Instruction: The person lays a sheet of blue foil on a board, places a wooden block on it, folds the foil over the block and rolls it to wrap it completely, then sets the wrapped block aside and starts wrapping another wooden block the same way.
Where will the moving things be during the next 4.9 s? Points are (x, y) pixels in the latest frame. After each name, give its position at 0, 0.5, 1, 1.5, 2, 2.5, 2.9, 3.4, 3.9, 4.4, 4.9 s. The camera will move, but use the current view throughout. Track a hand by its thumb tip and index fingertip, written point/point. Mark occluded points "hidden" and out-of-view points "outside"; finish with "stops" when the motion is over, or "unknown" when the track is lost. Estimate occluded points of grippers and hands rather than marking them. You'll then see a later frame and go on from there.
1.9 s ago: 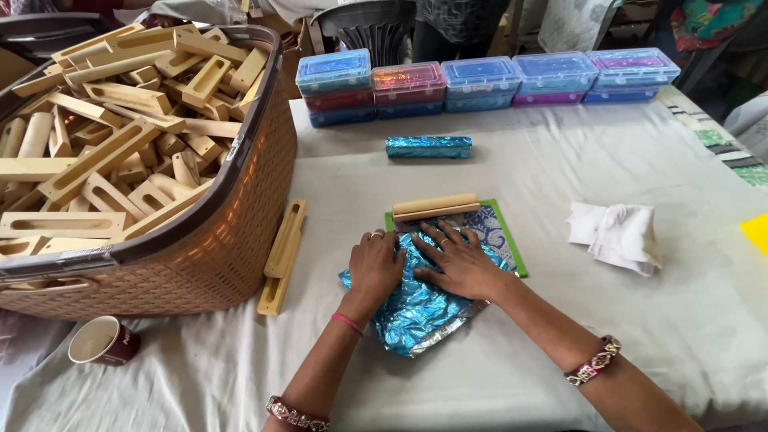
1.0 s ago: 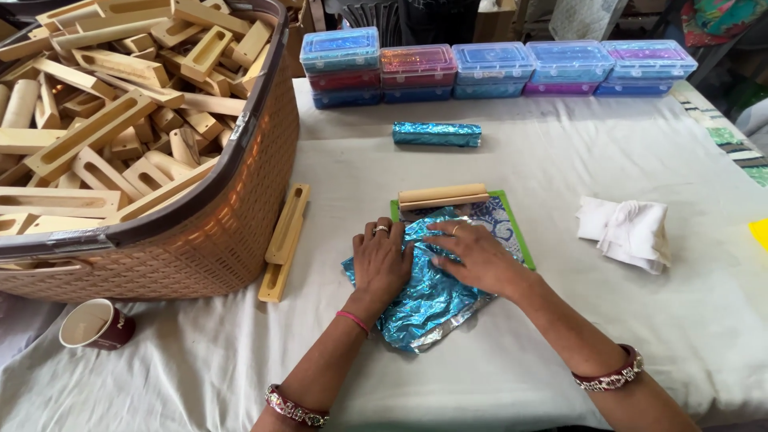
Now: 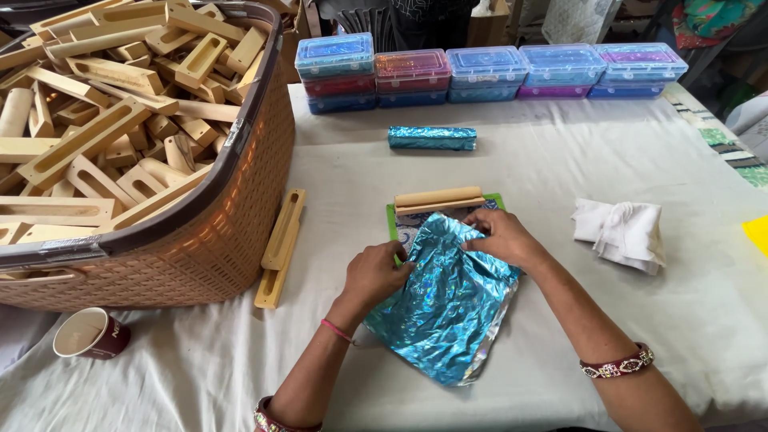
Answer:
blue foil sheet: (445, 296) (446, 295) (438, 291) (438, 294) (438, 294) (439, 290) (442, 288) (444, 284) (448, 281) stops
left hand: (411, 265)/(401, 257) (415, 249)/(406, 220) (396, 250)/(390, 216) (419, 257)/(411, 230) (434, 269)/(412, 229) (401, 267)/(378, 231) (469, 273)/(460, 236) (459, 281)/(445, 235) (459, 280)/(446, 234) unknown
right hand: (461, 250)/(463, 229) (451, 242)/(444, 219) (420, 278)/(423, 245) (427, 274)/(430, 245) (473, 278)/(473, 226) (482, 293)/(473, 227) (478, 293)/(471, 227) (476, 276)/(471, 227) (429, 209)/(425, 182) (430, 216)/(421, 194) (434, 217)/(426, 192)

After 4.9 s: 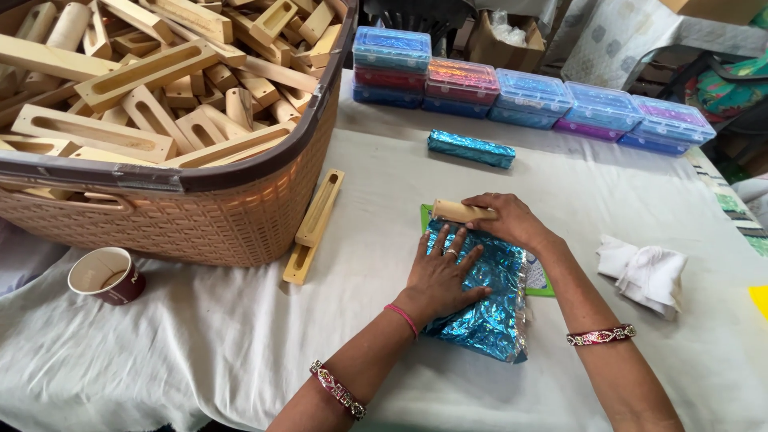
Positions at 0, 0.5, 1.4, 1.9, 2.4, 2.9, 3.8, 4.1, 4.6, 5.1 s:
blue foil sheet: (476, 289) (476, 287) (464, 297) (464, 308) stops
rounded wooden block: (474, 214) (478, 235) (482, 236) (467, 247) (469, 249) stops
left hand: (490, 291)/(480, 246) (491, 292)/(478, 245) (448, 264)/(439, 234) (448, 280)/(431, 229) (442, 283)/(415, 221) (443, 282)/(425, 226) stops
right hand: (469, 228)/(464, 202) (480, 249)/(474, 222) (476, 251)/(479, 224) (464, 260)/(465, 232) (464, 265)/(465, 238) (468, 264)/(471, 234) (481, 267)/(480, 241) stops

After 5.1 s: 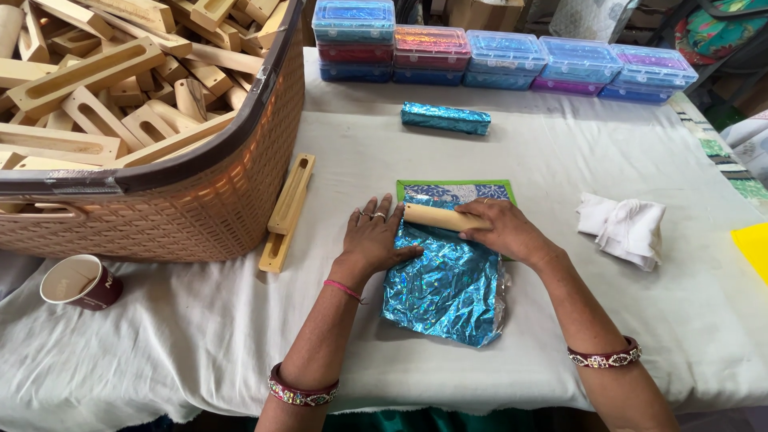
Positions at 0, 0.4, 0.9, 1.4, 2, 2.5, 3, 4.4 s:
left hand: (424, 253)/(400, 202) (423, 254)/(399, 202) (422, 256)/(398, 205) (416, 246)/(392, 198) (401, 221)/(401, 191) (404, 230)/(410, 189) (409, 232)/(415, 189) (414, 226)/(416, 208)
right hand: (461, 237)/(457, 210) (468, 232)/(466, 203) (485, 231)/(480, 205) (475, 239)/(472, 215) (476, 244)/(480, 218) (478, 246)/(479, 218) (476, 246)/(480, 218) (480, 231)/(479, 208)

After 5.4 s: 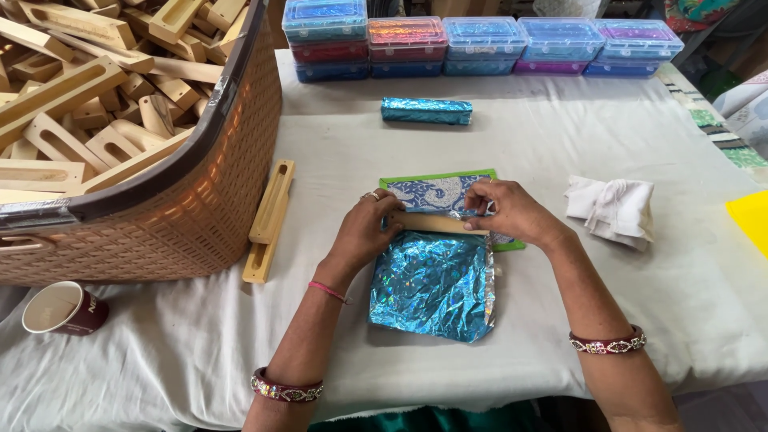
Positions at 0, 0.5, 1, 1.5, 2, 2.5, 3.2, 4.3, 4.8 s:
blue foil sheet: (432, 276) (434, 272) (431, 274) (430, 265) (432, 254) (433, 254) (435, 254) (434, 252) (428, 249)
left hand: (401, 227)/(403, 209) (400, 225)/(396, 218) (395, 223)/(395, 218) (395, 220)/(393, 219) (409, 201)/(394, 191) (404, 224)/(407, 196) (406, 218)/(402, 196) (409, 223)/(412, 191) (366, 213)/(370, 187)
right hand: (465, 229)/(471, 213) (465, 224)/(470, 219) (464, 227)/(464, 213) (463, 230)/(464, 208) (460, 226)/(467, 204) (460, 227)/(466, 203) (460, 213)/(461, 192) (465, 227)/(471, 205) (464, 227)/(471, 207)

